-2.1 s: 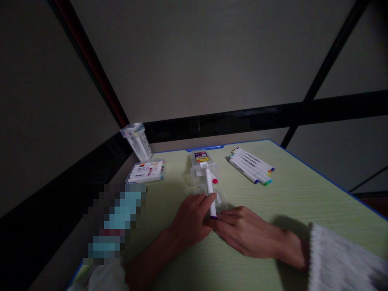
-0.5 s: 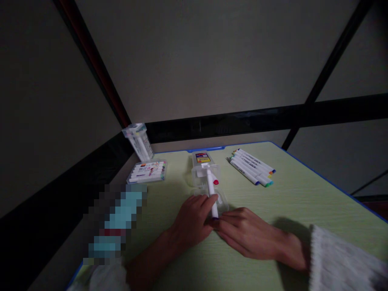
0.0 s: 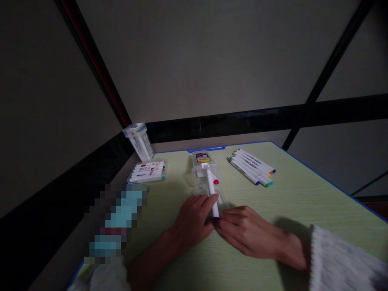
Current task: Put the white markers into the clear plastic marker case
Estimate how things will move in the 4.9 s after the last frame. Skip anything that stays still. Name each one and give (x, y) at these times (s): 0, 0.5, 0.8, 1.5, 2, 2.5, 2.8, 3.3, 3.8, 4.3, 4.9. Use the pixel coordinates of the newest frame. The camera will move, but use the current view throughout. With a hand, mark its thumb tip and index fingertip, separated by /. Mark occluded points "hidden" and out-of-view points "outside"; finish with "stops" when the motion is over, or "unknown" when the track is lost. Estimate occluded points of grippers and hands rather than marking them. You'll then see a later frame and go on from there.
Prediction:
white marker with purple cap: (212, 192) (212, 192) (211, 190) (210, 187) (209, 184) (209, 182) (209, 181) (208, 179) stops
left hand: (207, 217)/(219, 198) (213, 218)/(218, 196) (211, 217)/(217, 192) (215, 209)/(217, 192) (209, 204)/(211, 193) (212, 205)/(214, 188) (213, 206)/(214, 185) (213, 207)/(213, 188) (213, 207)/(213, 183) (212, 207)/(215, 189) (211, 207)/(216, 195)
right hand: (219, 231)/(222, 235) (221, 232)/(223, 237) (220, 231)/(224, 234) (221, 219)/(214, 207) (221, 215)/(211, 198) (220, 212)/(211, 193) (221, 211)/(213, 197) (220, 212)/(211, 191) (220, 212)/(210, 193) (231, 203)/(232, 209) (255, 180)/(246, 172)

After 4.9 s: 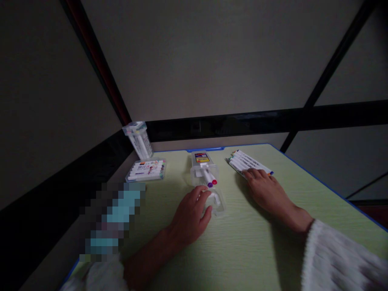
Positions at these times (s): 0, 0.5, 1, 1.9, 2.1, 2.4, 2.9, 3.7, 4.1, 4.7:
white marker with blue cap: (239, 170) (239, 170) (237, 172) (233, 174) (233, 175) (234, 177) (231, 178) (232, 183) (229, 190) (226, 200)
left hand: (208, 207)/(214, 195) (208, 207)/(214, 197) (209, 208)/(215, 198) (208, 208)/(214, 198) (208, 208)/(214, 199) (209, 208)/(215, 199) (209, 208)/(215, 200) (209, 209)/(216, 201) (210, 209)/(218, 200) (212, 213)/(223, 207)
right hand: (253, 181)/(244, 173) (250, 181)/(244, 177) (247, 185)/(243, 180) (245, 188)/(233, 180) (244, 188)/(232, 181) (241, 190)/(231, 187) (241, 190)/(230, 188) (236, 192)/(228, 188) (233, 202)/(226, 201) (230, 214)/(221, 215)

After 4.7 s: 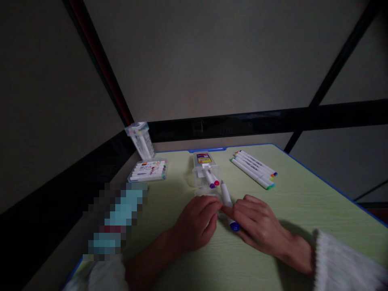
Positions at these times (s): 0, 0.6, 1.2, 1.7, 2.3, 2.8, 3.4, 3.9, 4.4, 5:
white marker with blue cap: (228, 204) (226, 207) (225, 212) (221, 209) (220, 205) (219, 200) (219, 197) (219, 196) (219, 194) (218, 192)
left hand: (214, 215)/(225, 208) (216, 220)/(229, 214) (220, 227)/(232, 223) (221, 233)/(229, 215) (229, 244)/(228, 213) (225, 237)/(228, 212) (222, 229)/(229, 213) (220, 226)/(228, 215) (216, 221)/(226, 213) (214, 218)/(225, 210)
right hand: (232, 216)/(224, 217) (231, 222)/(224, 226) (228, 232)/(226, 237) (228, 231)/(218, 227) (227, 230)/(217, 225) (227, 228)/(217, 224) (227, 226)/(219, 226) stops

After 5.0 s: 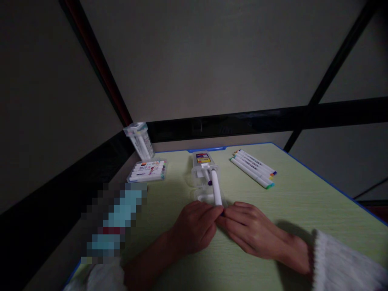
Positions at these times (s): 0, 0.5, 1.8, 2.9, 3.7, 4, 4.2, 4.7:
white marker with blue cap: (217, 192) (214, 191) (212, 187) (212, 186) (212, 187) stops
left hand: (214, 219)/(224, 210) (213, 216)/(223, 208) (211, 215)/(222, 201) (206, 214)/(218, 196) (208, 216)/(221, 201) (213, 219)/(222, 215) stops
right hand: (224, 226)/(219, 229) (221, 223)/(219, 228) (220, 225)/(216, 227) (220, 229)/(211, 225) (219, 228)/(213, 227) (219, 229)/(217, 232) stops

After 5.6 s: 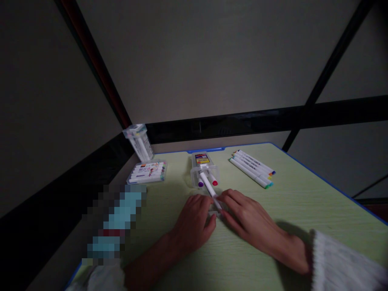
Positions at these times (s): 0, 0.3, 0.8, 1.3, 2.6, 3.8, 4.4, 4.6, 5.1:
left hand: (211, 215)/(216, 208) (212, 214)/(217, 204) (211, 212)/(217, 201) (211, 212)/(217, 202) (215, 217)/(226, 207) (215, 218)/(223, 205) (215, 219)/(223, 208) stops
right hand: (223, 210)/(218, 207) (219, 214)/(212, 202) (221, 215)/(211, 204) (222, 213)/(212, 209) (226, 209)/(217, 206) (225, 211)/(211, 201) (224, 212)/(211, 203) stops

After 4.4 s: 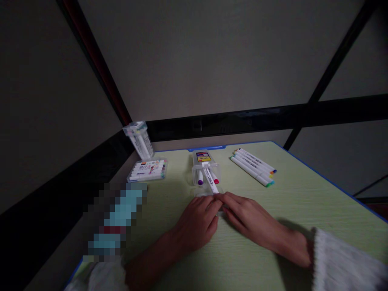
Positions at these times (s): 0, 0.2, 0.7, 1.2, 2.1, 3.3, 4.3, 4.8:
left hand: (215, 217)/(224, 205) (215, 216)/(224, 206) (216, 217)/(223, 208) (217, 219)/(223, 210) (217, 220)/(223, 212) (215, 214)/(223, 196) (216, 217)/(225, 202) (215, 215)/(221, 194)
right hand: (225, 210)/(211, 201) (225, 209)/(212, 201) (225, 211)/(213, 203) (224, 211)/(211, 204) (224, 211)/(212, 205) (227, 211)/(216, 193) (226, 211)/(212, 197) (226, 212)/(216, 192)

